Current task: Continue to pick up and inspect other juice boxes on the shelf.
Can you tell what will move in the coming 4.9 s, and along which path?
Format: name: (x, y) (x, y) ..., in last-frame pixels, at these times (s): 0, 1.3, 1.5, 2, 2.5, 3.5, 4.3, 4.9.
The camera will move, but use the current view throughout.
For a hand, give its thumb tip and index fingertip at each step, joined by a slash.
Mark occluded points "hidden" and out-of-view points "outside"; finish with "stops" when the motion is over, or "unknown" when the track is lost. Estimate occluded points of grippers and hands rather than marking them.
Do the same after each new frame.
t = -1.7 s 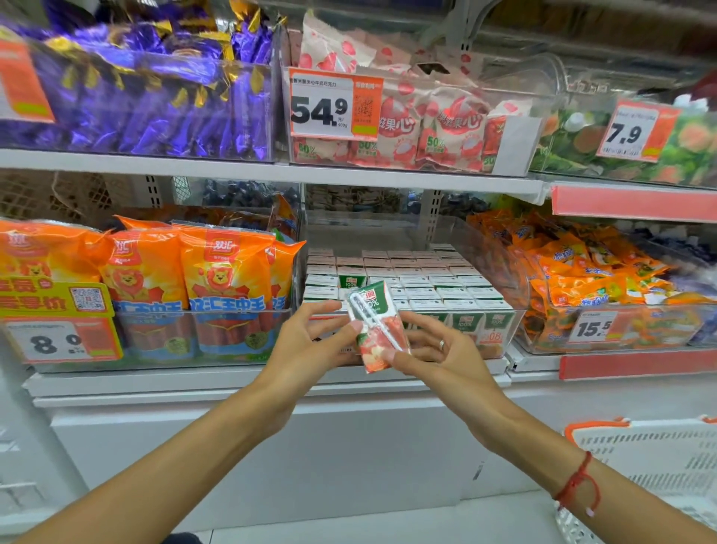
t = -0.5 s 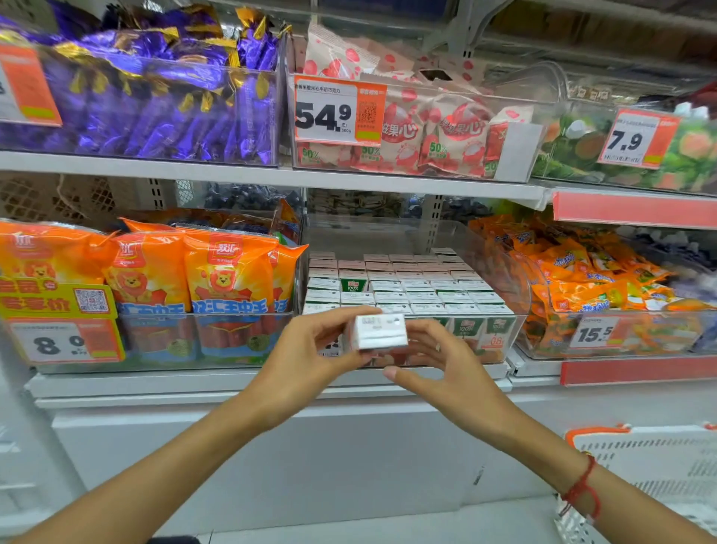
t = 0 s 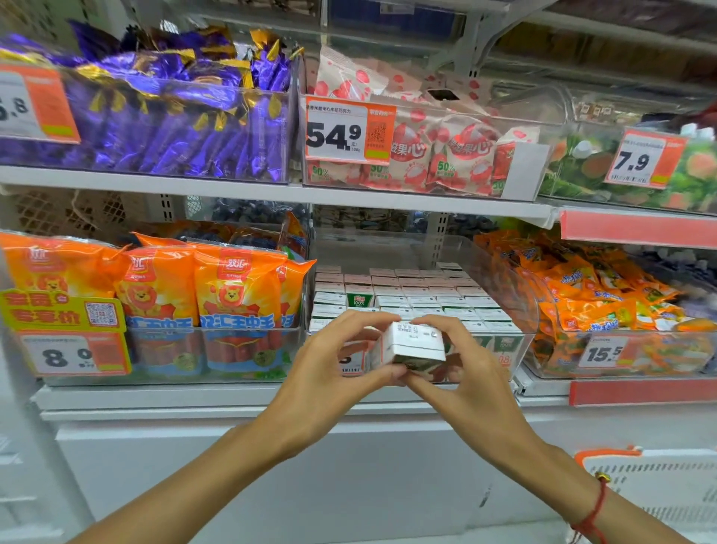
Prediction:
green and white apple juice box: (410, 348) (362, 286) (364, 296) (361, 301) stops
green and white apple juice box: (364, 315) (364, 315) (364, 315) (364, 315) (365, 315) (388, 351) (377, 358) (376, 357)
left hand: (407, 369)/(402, 317) (313, 321)/(303, 291) (313, 319)/(303, 289) (316, 318)/(307, 282) (318, 316)/(311, 273) (350, 304)/(360, 305) (370, 340)/(375, 339) (373, 338)/(369, 327)
right hand: (393, 374)/(410, 324) (366, 288)/(358, 266) (366, 302)/(357, 287) (365, 315)/(362, 310) (358, 317)/(356, 306) (406, 310)/(388, 293) (391, 360)/(380, 344) (382, 369)/(384, 334)

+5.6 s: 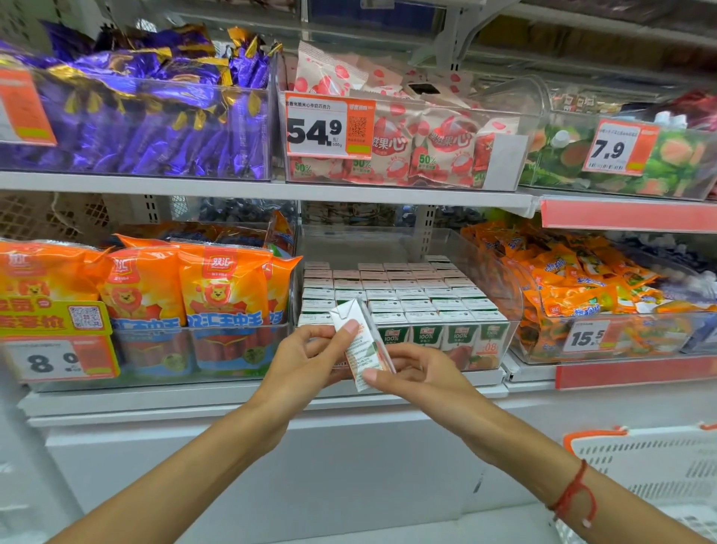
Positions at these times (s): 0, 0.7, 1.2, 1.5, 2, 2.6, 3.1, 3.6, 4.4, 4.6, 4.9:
green and white apple juice box: (362, 345) (375, 339) (379, 342) (376, 348) (355, 335) (365, 350) (360, 332) (340, 346) (371, 342) (360, 359) (372, 346)
left hand: (355, 322)/(350, 328) (360, 355)/(366, 312) (370, 361)/(372, 313) (371, 339)/(366, 304) (346, 322)/(342, 302) (350, 332)/(360, 364) (359, 344)/(337, 291) (348, 315)/(351, 323) (353, 327)/(355, 320) (351, 347)/(358, 368) (354, 333)/(361, 354)
right hand: (359, 374)/(364, 353) (400, 322)/(382, 322) (405, 321)/(392, 335) (390, 335)/(393, 303) (377, 362)/(367, 313) (385, 331)/(377, 355) (368, 348)/(374, 318) (344, 379)/(347, 333) (391, 337)/(390, 319) (378, 325)/(373, 348) (393, 309)/(378, 336)

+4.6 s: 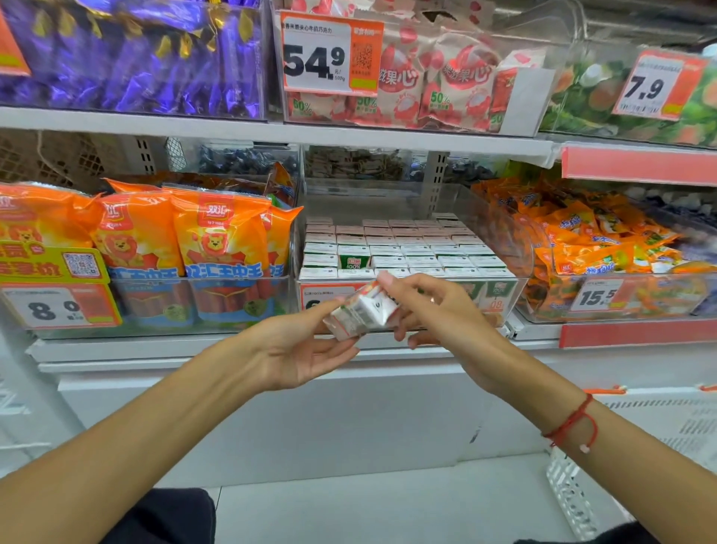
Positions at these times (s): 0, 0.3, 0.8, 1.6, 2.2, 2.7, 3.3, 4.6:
green and white apple juice box: (362, 312) (374, 298) (360, 227) (358, 255) (354, 262) stops
green and white apple juice box: (355, 274) (355, 274) (355, 274) (355, 274) (355, 274) (355, 274) (357, 273) (390, 332)
left hand: (353, 299)/(360, 321) (356, 284)/(363, 307) (357, 221)/(344, 196) (364, 260)/(368, 238) (312, 275)/(317, 257) (272, 272)/(274, 229) (266, 275)/(255, 215) (378, 319)/(393, 320)
right hand: (380, 274)/(375, 299) (398, 259)/(381, 287) (399, 270)/(405, 244) (409, 301)/(407, 265) (402, 279)/(399, 259) (361, 281)/(359, 271) (359, 281)/(356, 268) (400, 292)/(393, 293)

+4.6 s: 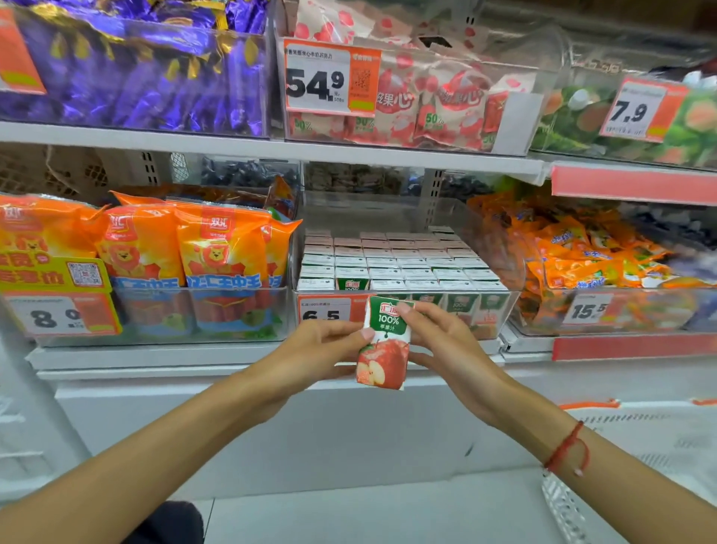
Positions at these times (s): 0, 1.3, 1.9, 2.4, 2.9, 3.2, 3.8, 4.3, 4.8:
green and white apple juice box: (384, 343) (371, 347) (368, 317) (362, 316) (372, 315) (362, 324) (369, 309) (350, 310) (359, 326)
left hand: (373, 330)/(387, 332) (379, 331)/(380, 320) (365, 301)/(367, 293) (360, 301)/(366, 296) (366, 304)/(370, 298) (367, 304)/(368, 300) (368, 336)/(366, 281) (338, 287)/(349, 285) (344, 300)/(350, 328)
right hand: (394, 304)/(388, 305) (391, 314)/(380, 324) (377, 353)/(369, 318) (366, 333)/(377, 311) (361, 341)/(379, 317) (346, 356)/(355, 302) (390, 314)/(386, 310) (367, 320)/(355, 293) (373, 305)/(357, 310)

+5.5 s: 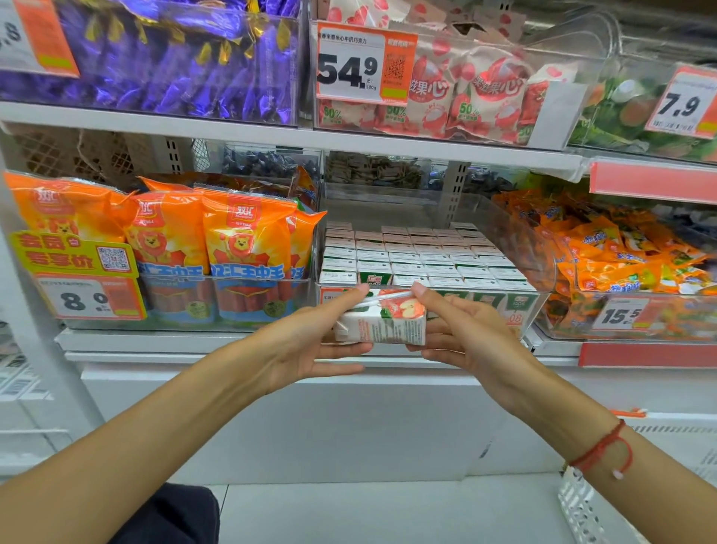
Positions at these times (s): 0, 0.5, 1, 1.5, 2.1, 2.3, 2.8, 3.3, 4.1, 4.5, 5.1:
green and white apple juice box: (381, 319) (391, 279) (366, 261) (378, 256) (374, 279) stops
green and white apple juice box: (410, 280) (410, 280) (410, 280) (410, 280) (410, 280) (410, 280) (410, 280) (409, 280) (411, 319) (409, 356) (415, 340)
left hand: (372, 290)/(376, 310) (345, 252)/(368, 291) (364, 253)/(346, 209) (386, 261)/(393, 225) (380, 291)/(384, 269) (355, 320)/(364, 278) (354, 315)/(366, 273) (357, 306)/(367, 262) (420, 309)/(412, 286) (400, 337)/(412, 332) (429, 340)/(425, 318)
right hand: (411, 285)/(401, 310) (404, 311)/(413, 264) (419, 296)/(429, 250) (432, 322)/(429, 278) (425, 316)/(427, 276) (428, 289)/(418, 272) (410, 286)/(406, 277) (411, 285)/(411, 276) (430, 276)/(418, 275) (428, 309)/(418, 306) (418, 318)/(415, 322)

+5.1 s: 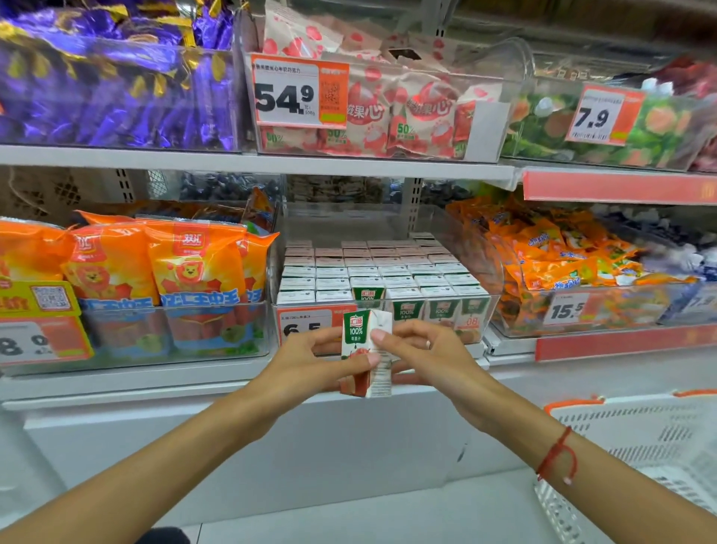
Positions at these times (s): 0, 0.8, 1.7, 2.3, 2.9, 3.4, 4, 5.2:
green and white apple juice box: (366, 353) (358, 331) (359, 325) (370, 323) (362, 318) (357, 316) (367, 328) (358, 297)
left hand: (381, 352)/(377, 331) (366, 328)/(366, 321) (352, 306)/(358, 318) (373, 355)/(369, 300) (369, 310)/(345, 285) (348, 311)/(343, 289) (362, 318)/(347, 316) (352, 302)/(353, 289)
right hand: (371, 331)/(370, 335) (357, 358)/(360, 312) (361, 339)/(366, 322) (385, 318)/(374, 315) (356, 337)/(370, 287) (374, 342)/(367, 290) (376, 309)/(362, 310) (374, 294)/(388, 248)

